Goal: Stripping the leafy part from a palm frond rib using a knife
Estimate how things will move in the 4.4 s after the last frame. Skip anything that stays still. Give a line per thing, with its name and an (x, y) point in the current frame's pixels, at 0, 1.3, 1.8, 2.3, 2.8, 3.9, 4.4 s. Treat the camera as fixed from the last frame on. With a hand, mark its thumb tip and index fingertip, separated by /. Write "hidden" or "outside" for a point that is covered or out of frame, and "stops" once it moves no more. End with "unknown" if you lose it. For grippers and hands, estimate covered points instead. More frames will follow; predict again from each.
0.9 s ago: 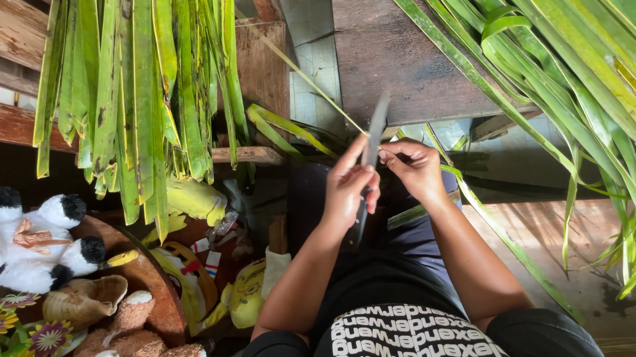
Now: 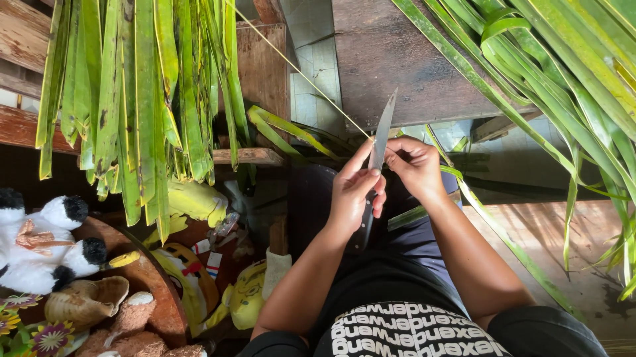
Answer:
knife with black handle: (376, 167) (356, 159) (365, 160) (363, 163) (368, 160) (361, 151) (366, 158)
thin palm leaf rib: (308, 80) (307, 98) (308, 79) (305, 80) (310, 89) (312, 99) (339, 113)
left hand: (379, 172)/(370, 137) (358, 164)/(346, 129) (365, 168)/(356, 133) (364, 169)/(356, 135) (371, 167)/(360, 135) (361, 159)/(354, 126) (368, 165)/(359, 131)

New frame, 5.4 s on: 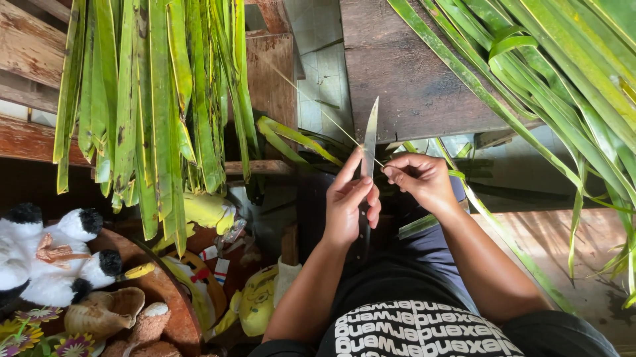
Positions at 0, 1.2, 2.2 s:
thin palm leaf rib: (328, 116) (338, 113) (347, 126)
right hand: (389, 174)/(387, 170) (386, 172)/(386, 168) (376, 164)/(376, 156)

